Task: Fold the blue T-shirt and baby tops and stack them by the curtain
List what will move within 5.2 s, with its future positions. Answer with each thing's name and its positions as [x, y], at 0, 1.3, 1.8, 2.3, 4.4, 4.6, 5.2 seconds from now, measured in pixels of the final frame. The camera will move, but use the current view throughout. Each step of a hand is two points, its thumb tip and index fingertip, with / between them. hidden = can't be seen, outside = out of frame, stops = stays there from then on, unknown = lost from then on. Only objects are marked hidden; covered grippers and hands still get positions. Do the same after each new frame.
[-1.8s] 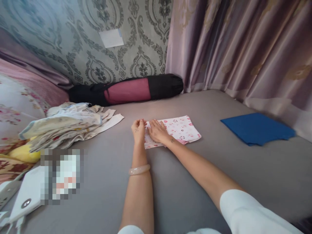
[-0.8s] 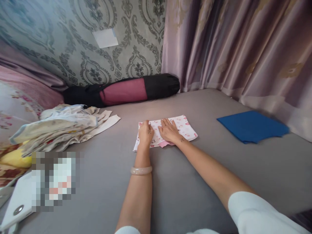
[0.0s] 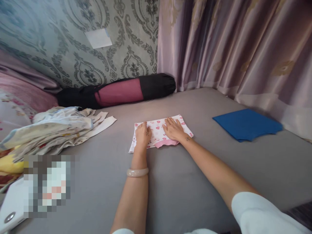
pink-patterned baby top: [161, 133] [161, 133] [161, 133] [161, 133] [172, 129] [192, 126] [239, 116]
left hand: [148, 129]/[149, 124] [148, 129]/[148, 125] [157, 129]/[154, 122] [146, 127]/[146, 122] [152, 119]/[147, 123] [170, 118]/[165, 122] [214, 113]/[208, 117]
right hand: [164, 125]/[165, 120] [174, 122]/[177, 117] [162, 129]/[164, 121] [156, 134]/[157, 125] [192, 119]/[195, 121] [211, 116]/[213, 118] [255, 102]/[258, 105]

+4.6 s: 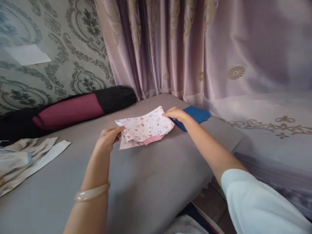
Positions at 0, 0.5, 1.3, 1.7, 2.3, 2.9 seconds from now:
pink-patterned baby top: [145, 129] [178, 113] [191, 112] [189, 116] stops
left hand: [126, 127]/[122, 131] [162, 114]/[159, 118] [179, 117]/[178, 120] [177, 121]/[178, 125] [180, 123]/[180, 128] [180, 123]/[179, 128]
right hand: [163, 116]/[165, 117] [188, 100]/[191, 102] [201, 103]/[202, 103] [200, 107]/[200, 108] [199, 109]/[199, 107] [198, 110]/[202, 110]

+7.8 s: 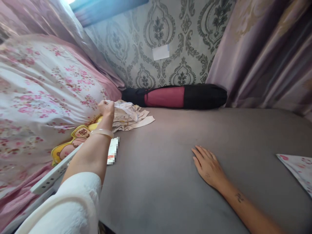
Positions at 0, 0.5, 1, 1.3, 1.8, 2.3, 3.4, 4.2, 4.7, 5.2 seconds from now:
white baby top with blue trim: [119, 108] [137, 116] [161, 128] [176, 139] [191, 151] [197, 152] [200, 153] [217, 171] [217, 143] [205, 139]
right hand: [196, 158]/[191, 150] [196, 158]/[192, 150] [196, 158]/[192, 151] [206, 150]/[202, 148] [206, 151]/[201, 147] [213, 142]/[209, 142] [227, 140]/[221, 140] [286, 141]/[264, 135] [286, 119]/[268, 119] [248, 113]/[244, 116]

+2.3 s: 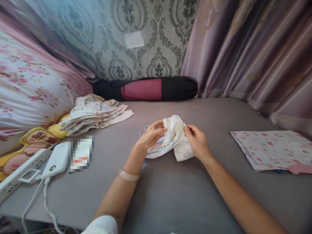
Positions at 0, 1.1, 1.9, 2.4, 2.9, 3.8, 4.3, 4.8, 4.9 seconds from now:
white baby top with blue trim: [172, 138] [174, 139] [182, 150] [182, 126] [177, 125] [184, 124] [176, 140] [179, 119] [178, 127]
left hand: [168, 130]/[168, 122] [159, 126]/[159, 124] [150, 119]/[149, 114] [154, 97]/[151, 96] unknown
right hand: [185, 127]/[182, 128] [194, 124]/[191, 124] [228, 117]/[217, 116] [228, 99]/[219, 101] [208, 98]/[206, 102] [222, 113]/[212, 114] [214, 108]/[208, 109] [219, 96]/[210, 96] [218, 98]/[210, 98]

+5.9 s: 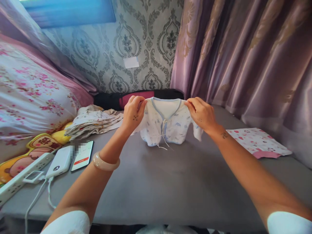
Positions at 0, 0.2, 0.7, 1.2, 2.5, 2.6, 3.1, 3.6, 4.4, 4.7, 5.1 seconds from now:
white baby top with blue trim: [165, 123] [165, 130] [164, 154] [164, 158] [165, 144] stops
left hand: [146, 102]/[147, 104] [143, 107]/[143, 108] [147, 124]/[146, 126] [152, 132]/[151, 133] [143, 127]/[139, 131] [140, 130]/[136, 134] [132, 136]/[127, 138] [126, 129]/[126, 129] [144, 162]/[142, 152] [143, 157]/[143, 151] [137, 158]/[141, 155]
right hand: [186, 103]/[185, 104] [190, 108]/[188, 108] [179, 123]/[178, 125] [174, 132]/[175, 134] [184, 127]/[185, 133] [186, 132]/[188, 135] [195, 134]/[197, 135] [199, 127]/[198, 126] [192, 161]/[187, 148] [191, 158]/[187, 148] [196, 157]/[190, 150]

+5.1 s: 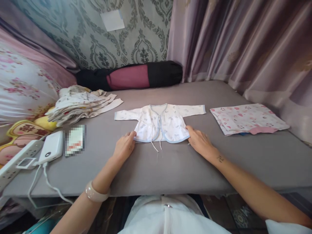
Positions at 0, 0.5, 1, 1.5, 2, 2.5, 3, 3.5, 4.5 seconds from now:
left hand: [133, 140]/[136, 137] [151, 133]/[152, 132] [159, 132]/[156, 131] [157, 133]/[156, 136] [159, 129]/[161, 131] [160, 132]/[163, 133] [159, 128]/[156, 125] [159, 129]/[159, 132] [157, 130]/[156, 132]
right hand: [193, 136]/[187, 129] [178, 132]/[176, 135] [164, 132]/[164, 131] [164, 129]/[164, 130] [162, 122]/[163, 124] [160, 124]/[160, 125] [168, 127]/[165, 123] [174, 129]/[176, 134] [161, 111]/[160, 112]

